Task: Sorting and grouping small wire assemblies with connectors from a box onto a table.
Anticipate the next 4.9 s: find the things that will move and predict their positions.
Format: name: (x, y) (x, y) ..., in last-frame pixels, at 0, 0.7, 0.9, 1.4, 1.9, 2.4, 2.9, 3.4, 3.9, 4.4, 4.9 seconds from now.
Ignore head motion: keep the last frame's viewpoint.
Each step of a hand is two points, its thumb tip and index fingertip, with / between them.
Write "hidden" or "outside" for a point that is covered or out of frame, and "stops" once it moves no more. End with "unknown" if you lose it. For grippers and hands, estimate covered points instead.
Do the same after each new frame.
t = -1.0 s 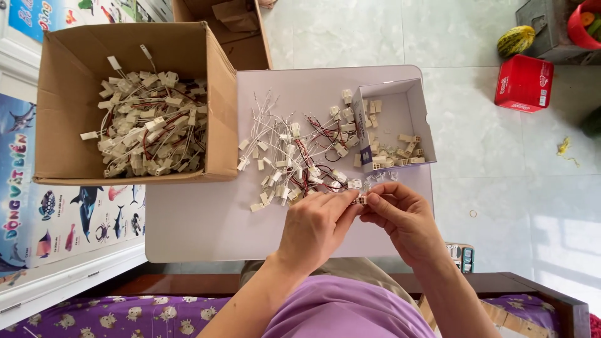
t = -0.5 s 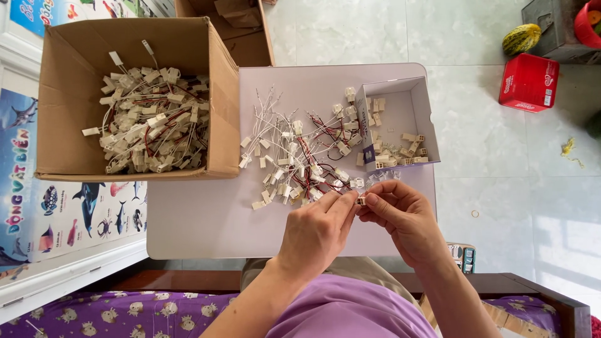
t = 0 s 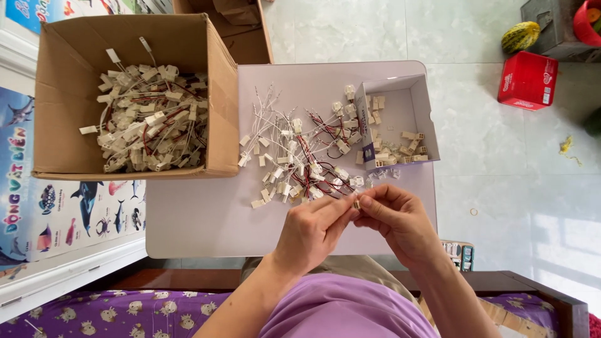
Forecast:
red and black wire assembly with white connectors: (357, 205) (326, 224) (323, 231) (307, 245) (326, 254) (324, 268) (320, 227) (321, 235) (342, 205) (345, 216) (343, 215)
white wire pair with white plug: hidden hidden hidden (309, 188) (315, 194) (301, 187) (320, 202) (314, 202) (302, 236) (301, 242) (314, 248)
left hand: (353, 212)/(356, 194) (283, 178)/(286, 171) (270, 164)/(276, 160) (304, 168)/(310, 177) (295, 171)/(303, 170) (278, 169)/(285, 162) (318, 189)/(321, 191) (316, 193)/(322, 190) (320, 191)/(332, 193) (330, 205)/(338, 212) (330, 209)/(339, 214)
right hand: (369, 199)/(363, 198) (349, 203)/(342, 205) (345, 193)/(338, 206) (311, 204)/(303, 217) (322, 207)/(316, 228) (324, 222)/(325, 242) (316, 215)/(328, 222) (322, 209)/(319, 217) (345, 183)/(333, 176) (343, 188)/(336, 192) (341, 190)/(338, 196)

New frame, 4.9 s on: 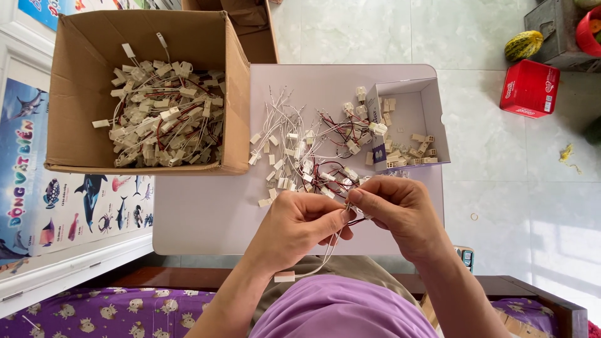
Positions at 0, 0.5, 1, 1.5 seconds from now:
white wire pair with white plug: (328, 252) (319, 257) (323, 259) (344, 205)
left hand: (346, 213)/(354, 218) (343, 220)/(345, 230) (350, 225)/(352, 236) (350, 214)/(353, 226)
right hand: (356, 194)/(352, 200) (368, 192)/(360, 196) (369, 202)/(356, 202) (360, 205)/(351, 200)

